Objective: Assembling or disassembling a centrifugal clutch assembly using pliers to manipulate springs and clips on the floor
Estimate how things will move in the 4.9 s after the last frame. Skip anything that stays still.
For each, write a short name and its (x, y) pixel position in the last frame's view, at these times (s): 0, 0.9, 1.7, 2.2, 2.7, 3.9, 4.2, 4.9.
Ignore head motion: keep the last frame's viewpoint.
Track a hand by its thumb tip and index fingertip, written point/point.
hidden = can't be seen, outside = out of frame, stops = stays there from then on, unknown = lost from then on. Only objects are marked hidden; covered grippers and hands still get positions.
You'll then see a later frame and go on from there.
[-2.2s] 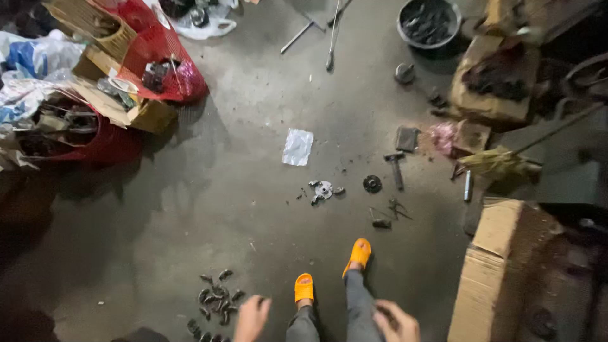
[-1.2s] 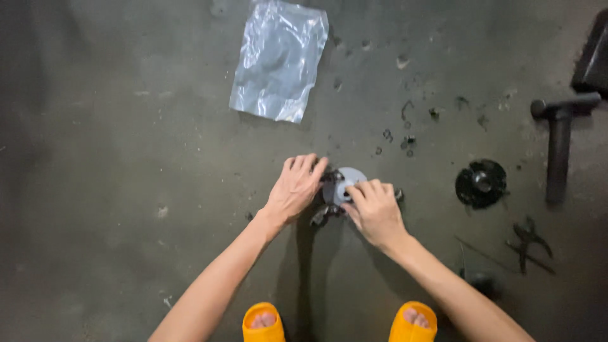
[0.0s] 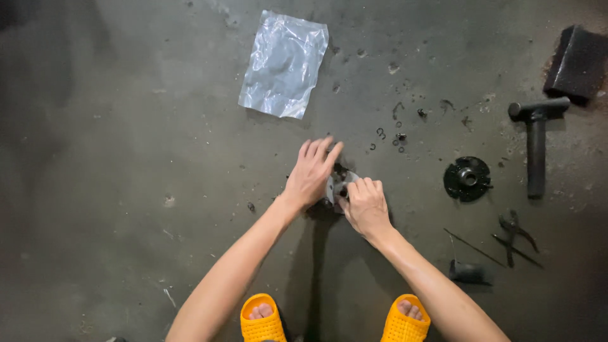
silver clutch plate with three shoes: (342, 189) (346, 187) (341, 192) (340, 189) (339, 188) (340, 189) (336, 168) (327, 168)
left hand: (324, 162)/(340, 143) (344, 191)/(343, 186) (337, 202)/(338, 189) (323, 214)/(324, 206) (337, 199)/(336, 188) (323, 162)/(329, 154) (320, 157)/(316, 141) (314, 160)/(311, 142)
right hand: (338, 198)/(349, 190) (362, 201)/(362, 186) (384, 176)/(385, 167) (389, 157)/(392, 153) (356, 189)/(359, 186) (372, 158)/(371, 148) (345, 155)/(343, 153) (328, 152)/(331, 152)

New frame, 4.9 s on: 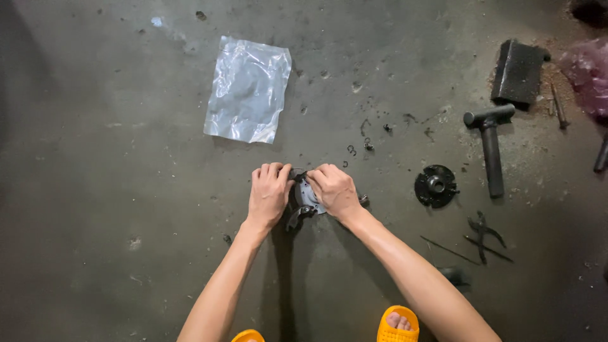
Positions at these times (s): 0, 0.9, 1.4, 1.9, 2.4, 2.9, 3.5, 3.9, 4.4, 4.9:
silver clutch plate with three shoes: (309, 193) (321, 198) (322, 191) (319, 192) (331, 197) stops
dark metal pliers: (483, 234) (483, 234) (483, 234) (483, 234) (483, 234) (472, 232) (464, 248) (393, 243) (371, 220) (352, 198)
left hand: (293, 183)/(290, 166) (310, 252)/(310, 237) (305, 243)/(304, 227) (296, 201)/(302, 189) (333, 164)/(333, 160) (330, 166)/(333, 162) (333, 165)/(335, 159) (333, 161)/(331, 160) (333, 159)/(334, 157) (316, 188)/(317, 179)
right hand: (308, 176)/(311, 176) (373, 144)/(374, 148) (310, 212)/(314, 210) (307, 211)/(309, 213) (380, 265)/(378, 254) (461, 235)/(477, 226) (454, 246)/(444, 240) (400, 243)/(382, 242) unknown

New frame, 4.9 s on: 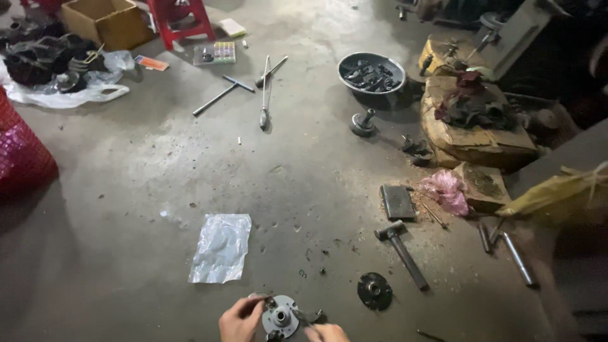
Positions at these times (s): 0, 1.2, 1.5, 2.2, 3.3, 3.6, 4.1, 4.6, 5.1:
silver clutch plate with three shoes: (280, 316) (280, 316) (280, 316) (280, 316) (276, 295) (281, 306) (281, 307) (282, 313) (279, 314)
dark metal pliers: (305, 320) (281, 339) (278, 336) (295, 300) (287, 291) (298, 341) outside (289, 311) (285, 310)
left hand: (262, 305)/(262, 299) (272, 337)/(268, 331) (268, 333)/(265, 329) (275, 312)/(276, 313) (277, 314)/(279, 317) (272, 297)/(272, 298) (274, 298)/(274, 301) (275, 313)/(276, 305) (273, 312)/(274, 304)
right hand: (309, 333)/(313, 338) outside (283, 341)/outside (291, 312)/(291, 320) (285, 296)/(284, 306) outside outside (289, 301)/(293, 314) (284, 301)/(292, 313)

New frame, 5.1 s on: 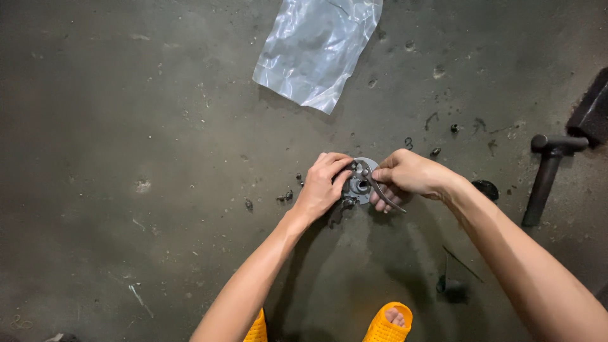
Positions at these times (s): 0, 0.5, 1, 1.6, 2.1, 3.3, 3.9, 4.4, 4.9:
silver clutch plate with three shoes: (360, 182) (361, 185) (362, 185) (362, 185) (361, 186) (377, 170) stops
dark metal pliers: (374, 186) (376, 186) (378, 185) (377, 182) (377, 181) (438, 200) (408, 224) (418, 195) (409, 181)
small dark retaining clip: (409, 145) (409, 145) (409, 145) (409, 145) (409, 145) (409, 145) (418, 137) (426, 130) (408, 164)
left hand: (350, 171)/(354, 162) (350, 174)/(354, 165) (351, 174)/(355, 165) (350, 173)/(355, 163) (350, 173)/(355, 164) (383, 140)/(387, 137) (389, 128)/(389, 126) (416, 135)/(419, 119) (401, 164)/(403, 161)
right hand: (375, 172)/(373, 188) (377, 172)/(377, 189) (377, 173)/(378, 194) (375, 170)/(379, 189) (375, 169)/(380, 190) (428, 203)/(418, 201) (402, 228)/(392, 227) (416, 208)/(403, 212) (408, 187)/(398, 212)

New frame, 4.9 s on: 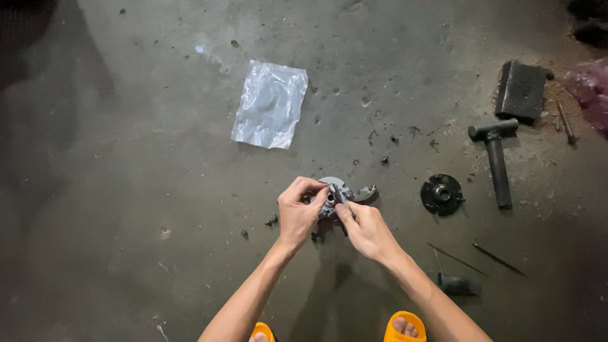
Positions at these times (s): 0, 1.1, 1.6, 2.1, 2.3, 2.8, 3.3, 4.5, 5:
silver clutch plate with three shoes: (331, 196) (331, 199) (334, 205) (345, 217) (344, 217) (341, 223) (341, 223) (346, 229) (345, 229)
dark metal pliers: (343, 200) (384, 193) (343, 178) (351, 221) (350, 222) (371, 237) (360, 237) (356, 225) (352, 223)
left hand: (329, 190)/(328, 187) (309, 203)/(307, 201) (322, 237)/(323, 235) (334, 228)/(334, 228) (344, 236)/(341, 225) (331, 202)/(328, 204) (331, 208)/(331, 206) (336, 220)/(338, 210) (337, 220)/(338, 211)
right hand: (340, 205)/(347, 229) (377, 199)/(372, 202) (342, 186)/(352, 197) (343, 230)/(343, 234) (345, 234)/(347, 237) (371, 246)/(369, 258) (362, 239)/(358, 236) (350, 214)/(356, 230) (350, 212)/(355, 229)

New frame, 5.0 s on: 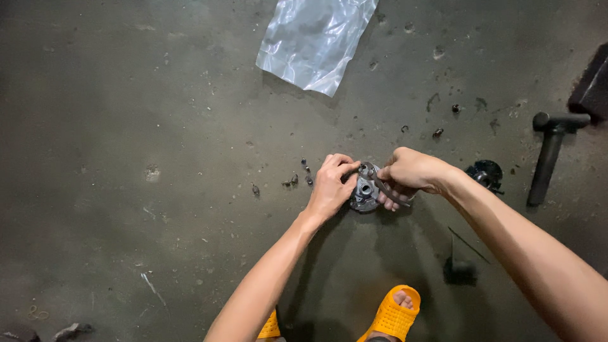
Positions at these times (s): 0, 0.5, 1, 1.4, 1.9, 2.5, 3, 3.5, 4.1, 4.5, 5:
silver clutch plate with three shoes: (364, 188) (363, 188) (362, 185) (366, 173) (384, 172) (384, 172) (384, 172) (384, 172) (380, 163) (370, 170) (375, 178)
dark metal pliers: (381, 185) (382, 181) (382, 179) (364, 151) (411, 223) (422, 193) (419, 161) (410, 168) (409, 164) (413, 154) (404, 181)
small dark retaining clip: (405, 129) (405, 129) (405, 129) (405, 129) (407, 122) (409, 113) (404, 141) (405, 150) hidden hidden hidden
left hand: (355, 175)/(361, 166) (355, 174)/(360, 165) (353, 176)/(346, 158) (352, 171)/(342, 164) (400, 117)/(404, 110) (398, 121)/(399, 116) (398, 146)/(394, 134) (399, 154)/(403, 152) (395, 151)/(400, 151) (358, 184)/(356, 183) (367, 192)/(367, 192)
right hand: (382, 173)/(383, 193) (381, 171)/(384, 189) (381, 168)/(384, 187) (366, 169)/(370, 170) (403, 232)/(396, 226) (421, 205)/(411, 205) (423, 177)/(410, 197) (408, 185)/(407, 205) (403, 184)/(395, 190) (412, 168)/(402, 165) (388, 195)/(384, 197)

